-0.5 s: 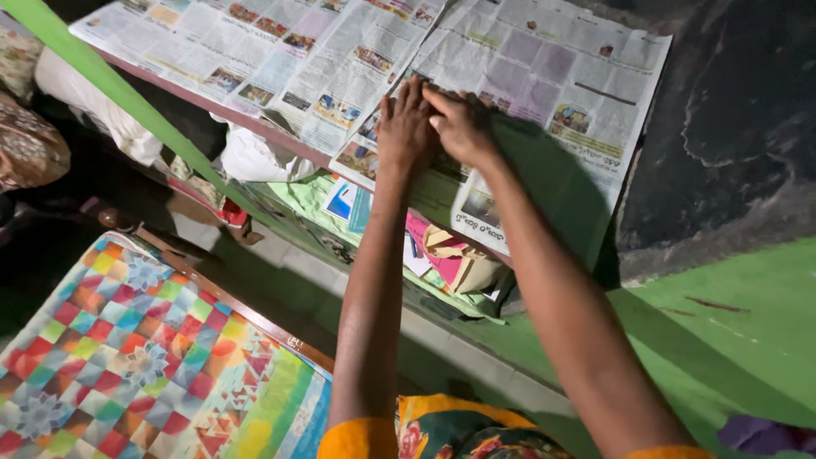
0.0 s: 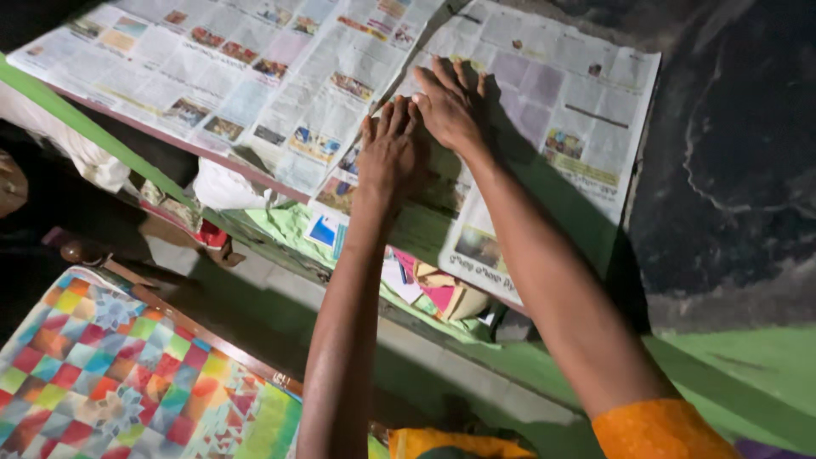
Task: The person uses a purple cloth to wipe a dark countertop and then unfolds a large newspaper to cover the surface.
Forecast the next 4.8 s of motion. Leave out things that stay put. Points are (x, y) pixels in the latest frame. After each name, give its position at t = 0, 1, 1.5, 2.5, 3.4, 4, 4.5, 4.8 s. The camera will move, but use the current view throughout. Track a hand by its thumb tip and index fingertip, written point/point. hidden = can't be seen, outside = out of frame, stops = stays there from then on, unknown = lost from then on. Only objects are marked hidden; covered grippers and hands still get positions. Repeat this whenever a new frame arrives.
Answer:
newspaper sheet with purple panel: (501, 143) (494, 163) (500, 161) (512, 145) (494, 157) (504, 171) stops
left hand: (411, 141)/(410, 102) (423, 97)/(413, 67) (430, 91)/(415, 60) (418, 95)/(420, 59) (391, 188)/(386, 166) (384, 206)/(377, 191) stops
right hand: (419, 96)/(419, 69) (412, 46)/(422, 16) (423, 54)/(424, 25) (428, 57)/(433, 30) (459, 211)/(471, 172) (497, 303)/(495, 268) (514, 287)/(499, 276) (508, 286)/(489, 277)

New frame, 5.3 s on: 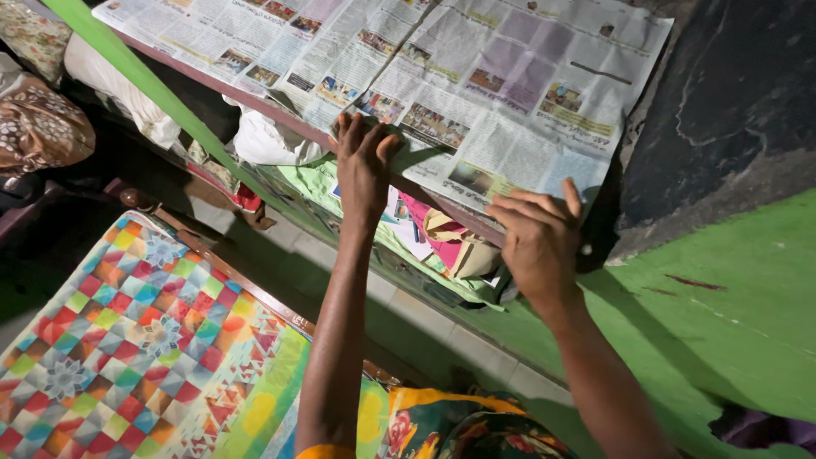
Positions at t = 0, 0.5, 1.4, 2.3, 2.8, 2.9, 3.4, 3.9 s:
newspaper sheet with purple panel: (509, 105) (511, 103) (511, 101) (514, 107) (516, 113) (516, 116) (534, 140) (534, 140)
left hand: (394, 140)/(386, 127) (402, 143)/(387, 128) (407, 144)/(385, 120) (438, 159)/(441, 136) (372, 131)/(346, 102) (370, 129)/(340, 101) (400, 270)/(390, 243) (405, 438)/(400, 409)
right hand: (507, 219)/(490, 210) (515, 223)/(499, 217) (537, 214)/(523, 216) (458, 177)/(477, 139) (470, 188)/(504, 149) (472, 189)/(501, 152) (493, 216)/(502, 178) (515, 426)/(515, 374)

